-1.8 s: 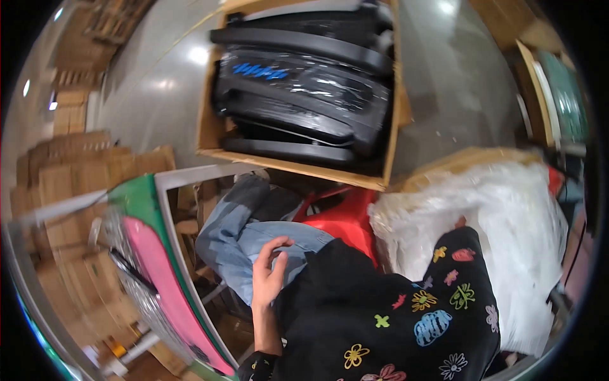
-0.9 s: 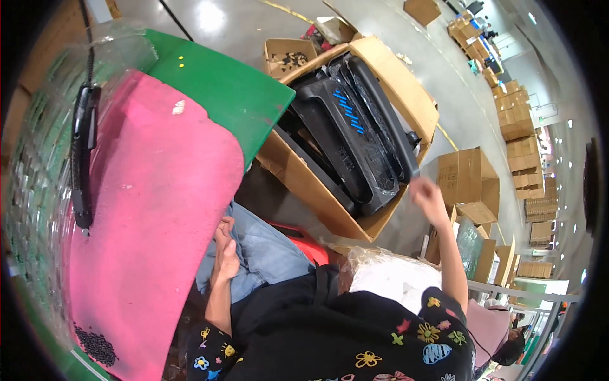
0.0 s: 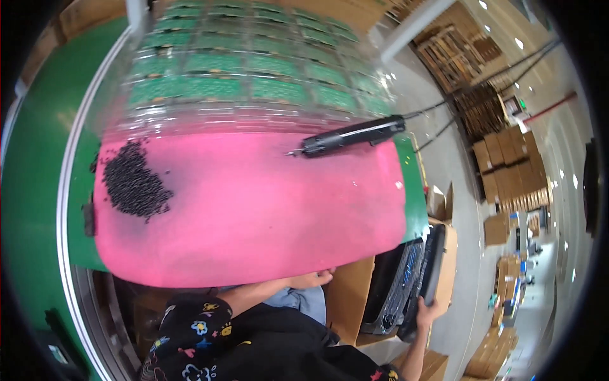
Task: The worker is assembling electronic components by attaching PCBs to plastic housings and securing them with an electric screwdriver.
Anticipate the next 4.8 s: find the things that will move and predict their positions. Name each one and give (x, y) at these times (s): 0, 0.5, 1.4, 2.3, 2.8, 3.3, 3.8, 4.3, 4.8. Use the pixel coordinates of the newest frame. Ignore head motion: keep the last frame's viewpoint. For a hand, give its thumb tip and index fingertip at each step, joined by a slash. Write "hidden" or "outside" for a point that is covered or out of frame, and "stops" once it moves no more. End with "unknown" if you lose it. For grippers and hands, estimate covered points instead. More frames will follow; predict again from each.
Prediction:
black plastic housing: (430, 278) (420, 260) (332, 212) (341, 216) (519, 326) (340, 226) (328, 215) (326, 220) (324, 220)
green circuit board: hidden hidden hidden hidden hidden hidden (354, 37) (350, 38) (326, 166)
left hand: (329, 279)/(331, 273) (365, 324)/(372, 272) unknown
right hand: (420, 298)/(431, 298) (472, 267)/(464, 228) (354, 254)/(357, 221) (353, 256)/(357, 223) unknown

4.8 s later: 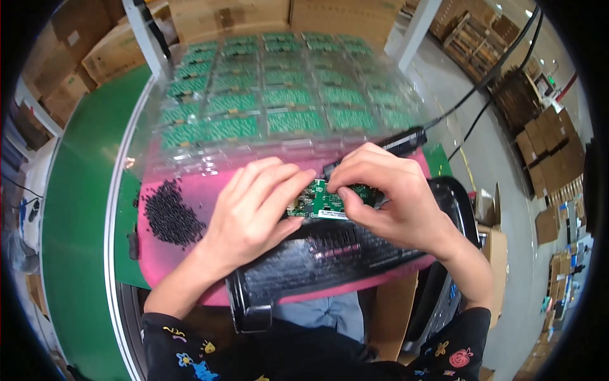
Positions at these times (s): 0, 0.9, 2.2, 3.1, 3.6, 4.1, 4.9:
green circuit board: (328, 200) (337, 252) (334, 246) stops
black electric screwdriver: (390, 148) (390, 148) (390, 148) (366, 136) (389, 195) (435, 243) (415, 249)
left hand: (291, 218)/(306, 173) (306, 274)/(315, 238) (286, 231)/(280, 210) (195, 213)/(199, 205) (293, 220)/(295, 208) (307, 232)/(308, 227) (311, 249)/(310, 235)
right hand: (345, 196)/(343, 186) (365, 266)/(361, 231) (381, 242)/(392, 194) (358, 132)/(354, 110) (444, 180)/(417, 137) (489, 298)/(495, 219) (439, 302)/(443, 228)

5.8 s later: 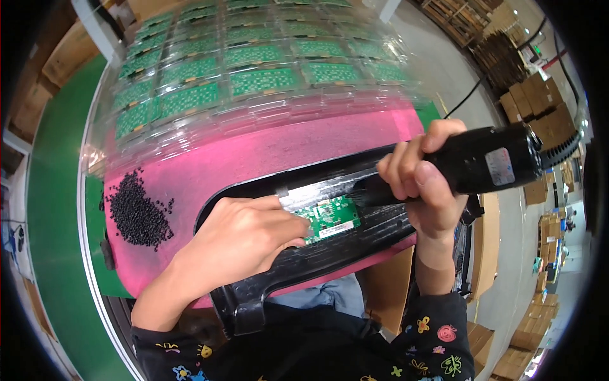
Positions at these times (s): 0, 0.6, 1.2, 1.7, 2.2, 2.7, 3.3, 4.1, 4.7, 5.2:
black electric screwdriver: (452, 167) (363, 109) (439, 147) (438, 165) (411, 165) (397, 163) (434, 225) (418, 238) (408, 245) (441, 233)
left hand: (299, 247)/(299, 236) (275, 233)/(274, 225) (264, 207)/(252, 209) (278, 198)/(271, 197) (272, 203)/(269, 197) (266, 210)/(271, 201) (293, 230)/(290, 218) (284, 220)/(277, 216) (287, 217)/(280, 211) (301, 233)/(296, 224)
right hand: (417, 167)/(427, 137) (355, 157)/(362, 124) (436, 216)/(429, 164) (398, 178)/(406, 133) (350, 185)/(366, 141) (302, 206)/(316, 161) (475, 267)/(477, 206) (397, 280)/(414, 219) (329, 300)/(346, 248) (470, 283)/(475, 216)

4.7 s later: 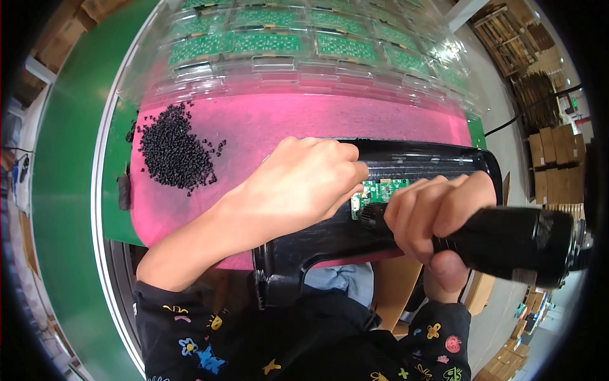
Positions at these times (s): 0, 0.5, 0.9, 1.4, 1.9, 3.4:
black electric screwdriver: (471, 236) (498, 231) (504, 237) (494, 237) (493, 237) (501, 213)
left hand: (352, 187)/(346, 179) (363, 206)/(360, 197) (367, 220)/(377, 195) (369, 220)/(373, 204) (367, 224)/(367, 210) (355, 187)/(359, 178)
right hand: (426, 272)/(454, 220) (536, 263)/(541, 214) (545, 261)/(548, 218) (534, 255)/(535, 218) (538, 269)/(543, 223) (507, 215)/(510, 183)

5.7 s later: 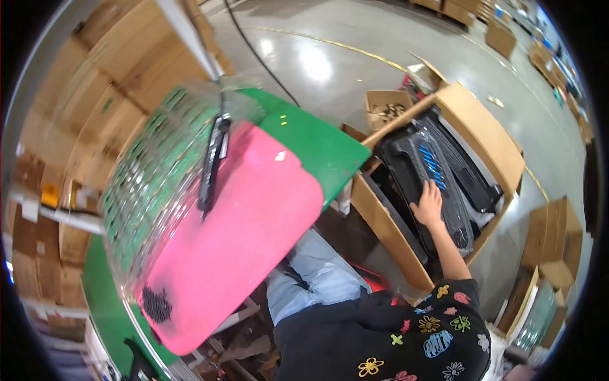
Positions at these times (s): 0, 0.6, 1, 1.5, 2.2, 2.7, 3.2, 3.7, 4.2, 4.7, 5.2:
black plastic housing: (433, 181) (466, 161) (430, 131) (233, 252) (233, 252) (226, 262) (226, 262) (226, 262) (226, 262) (230, 263) (238, 256)
green circuit board: hidden hidden hidden (112, 236) (112, 236) (137, 232) (193, 249) (230, 261) (229, 262) (224, 262) (224, 262)
left hand: outside (117, 271)/(107, 259) (180, 248)/(180, 238) (201, 258)/(198, 249) (204, 251)/(201, 245) (146, 252)/(119, 238) (187, 271)/(172, 245) (225, 290)/(210, 265) (224, 291)/(210, 267) (177, 276)/(169, 271) (164, 296)/(163, 292)
right hand: (403, 204)/(413, 177) (485, 167)/(488, 156) (472, 102)/(463, 103) (255, 253)/(256, 254) (118, 245)/(109, 229) (163, 224)/(131, 225) (214, 236)/(180, 219) (258, 251)/(228, 230) (262, 251)/(229, 233) (242, 202)/(224, 165) (196, 139)/(198, 103)

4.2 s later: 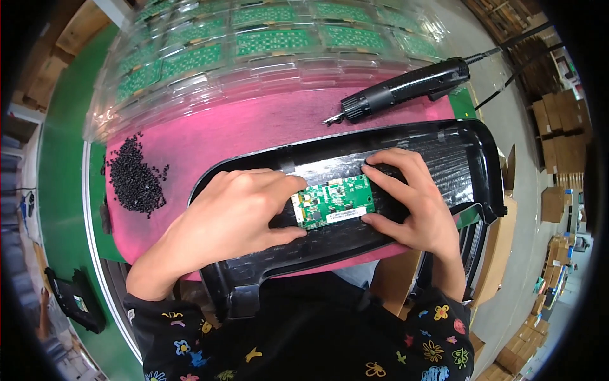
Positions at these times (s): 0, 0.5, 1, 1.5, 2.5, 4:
black electric screwdriver: (404, 90) (404, 90) (412, 71) (450, 107) (458, 254) (456, 131)
left hand: (292, 230)/(302, 188) (231, 158)/(222, 141) (165, 160)/(169, 154) (228, 157)/(234, 142) (293, 201)/(297, 178) (280, 210)/(301, 191)
right hand: (374, 217)/(368, 170) (429, 164)/(453, 113) (449, 53)/(480, 37) (553, 104)/(510, 52) unknown

